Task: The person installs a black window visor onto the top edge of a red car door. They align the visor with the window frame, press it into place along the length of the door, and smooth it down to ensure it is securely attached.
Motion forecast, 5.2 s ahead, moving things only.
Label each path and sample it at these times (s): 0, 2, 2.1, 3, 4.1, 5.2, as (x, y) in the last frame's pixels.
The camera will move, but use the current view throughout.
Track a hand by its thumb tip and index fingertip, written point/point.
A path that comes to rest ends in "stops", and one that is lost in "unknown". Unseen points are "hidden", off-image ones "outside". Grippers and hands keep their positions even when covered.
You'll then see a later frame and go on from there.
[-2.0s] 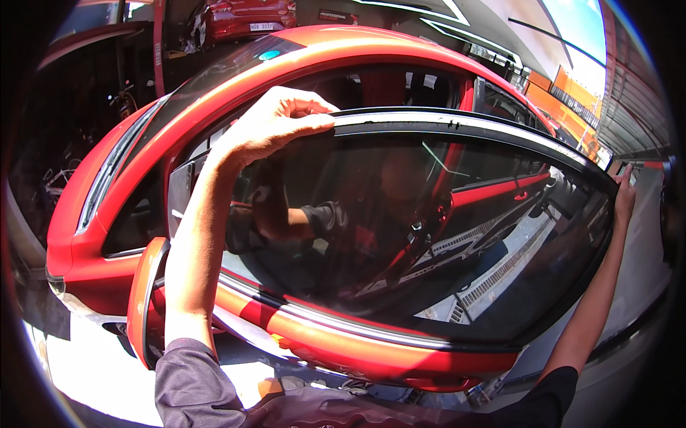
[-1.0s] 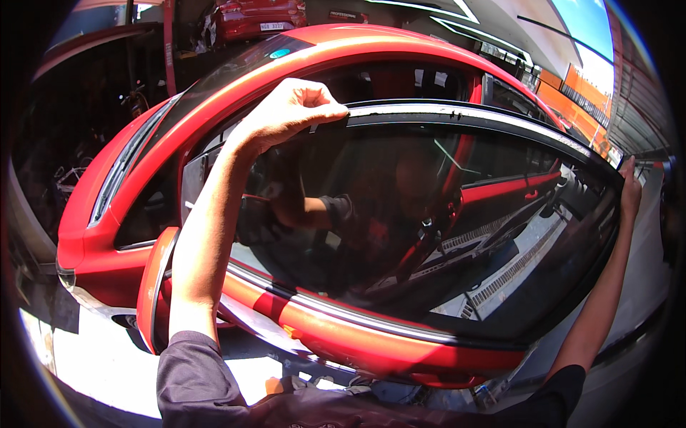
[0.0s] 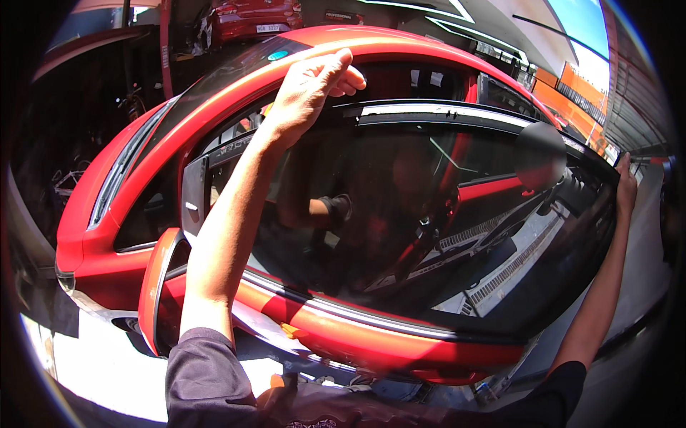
left hand: (360, 67)/(360, 89) (261, 325)/(270, 352) (270, 296)/(276, 325) (349, 108)/(334, 119) (352, 111)/(343, 117) (366, 106)/(342, 115)

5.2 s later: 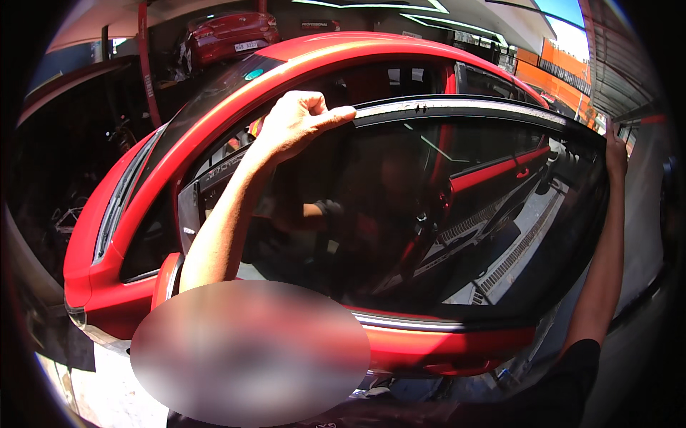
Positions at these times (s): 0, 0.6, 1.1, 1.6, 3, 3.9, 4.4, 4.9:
red car door with tinted window: (391, 248) (391, 250) (393, 248) (398, 251) (463, 246) (493, 239) (460, 249) (402, 241)
left hand: (341, 113)/(319, 125) (336, 123)/(330, 124) (330, 122)/(333, 118) (333, 107)/(333, 116) (293, 113)/(291, 109) (378, 383)/(373, 374) (339, 388)/(335, 385) (320, 156)/(319, 132)
right hand: (607, 118)/(606, 138) (605, 121)/(609, 131) (608, 120)/(604, 141) (609, 121)/(606, 145) (603, 137)/(596, 133) (558, 118)/(552, 114) (566, 101)/(557, 102) (599, 106)/(597, 99)

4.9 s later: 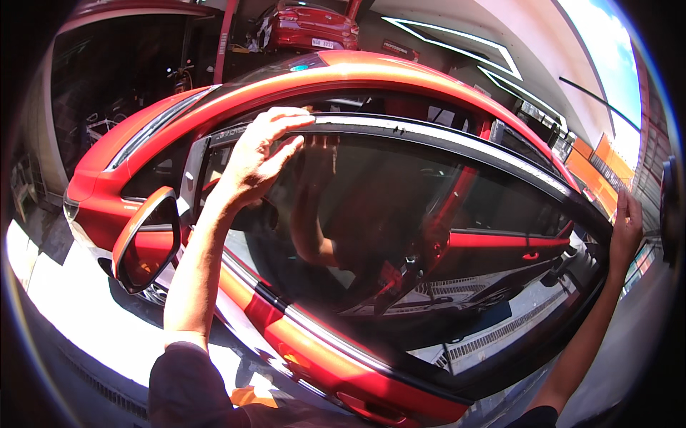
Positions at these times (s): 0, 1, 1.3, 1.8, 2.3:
red car door with tinted window: (370, 267) (356, 277) (358, 279) stops
left hand: (297, 148)/(305, 127) (325, 123)/(324, 125) (334, 122)/(322, 125) (341, 122)/(323, 126) (338, 127)/(328, 128)
right hand: (621, 195)/(622, 189) (632, 234)/(623, 238) (632, 233)/(629, 232) (634, 237)/(635, 231) (631, 235)/(629, 235)

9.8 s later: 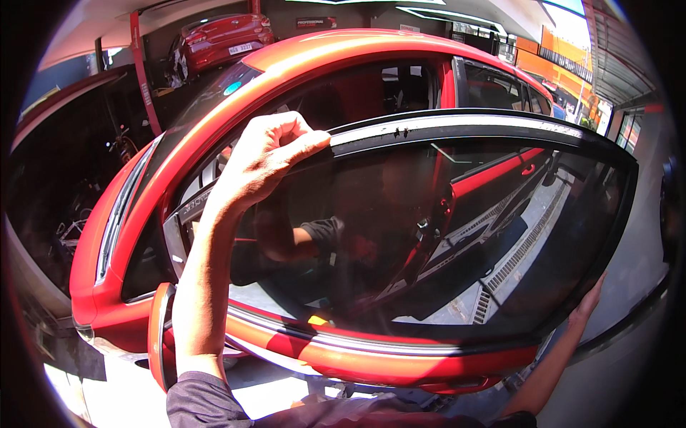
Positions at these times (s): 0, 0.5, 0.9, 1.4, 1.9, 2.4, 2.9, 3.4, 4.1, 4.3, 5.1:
left hand: (325, 140)/(307, 152) (321, 145)/(317, 146) (316, 145)/(328, 137) (330, 138)/(331, 143) (340, 141)/(329, 146) (346, 129)/(324, 147) (362, 131)/(335, 141) (378, 133)/(341, 138) (314, 122)/(307, 123) (282, 152)/(277, 147) (284, 395)/(282, 403)
right hand: (604, 275)/(596, 266) (606, 278)/(600, 272) (602, 279)/(598, 272) (601, 286)/(595, 276) (599, 283)/(589, 270) (596, 279)/(585, 265) (595, 279)/(584, 265) (595, 278)/(583, 264) (595, 280)/(585, 265) (592, 278)/(582, 263) (585, 272)/(573, 262)

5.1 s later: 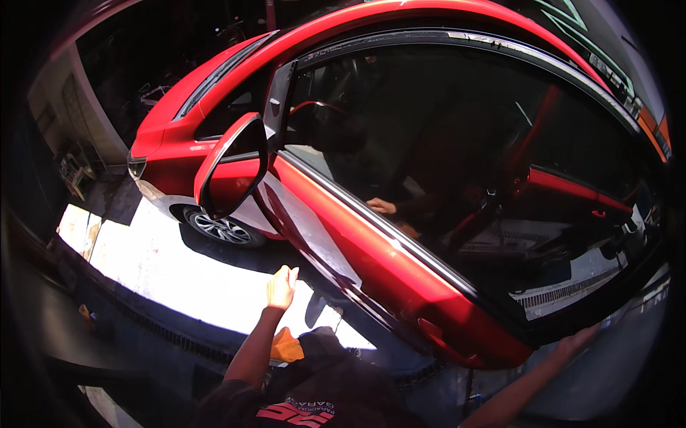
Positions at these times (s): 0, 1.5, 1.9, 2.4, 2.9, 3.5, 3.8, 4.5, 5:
red car door with tinted window: (429, 198) (427, 226) (470, 205) stops
left hand: (295, 271)/(289, 278) (327, 301)/(341, 350) (365, 328)/(387, 374) (369, 335)/(373, 388) (377, 345)/(378, 365) (402, 132)/(409, 123) (460, 45)/(469, 41) (450, 35)/(460, 31) (435, 29)/(443, 26)
right hand: (603, 315)/(597, 302) (532, 334)/(534, 313) (382, 352)/(381, 335) (386, 352)/(383, 340) (422, 352)/(417, 359) (546, 354)/(557, 341) (609, 386)/(627, 348) (604, 393)/(602, 323) (597, 377)/(565, 304)

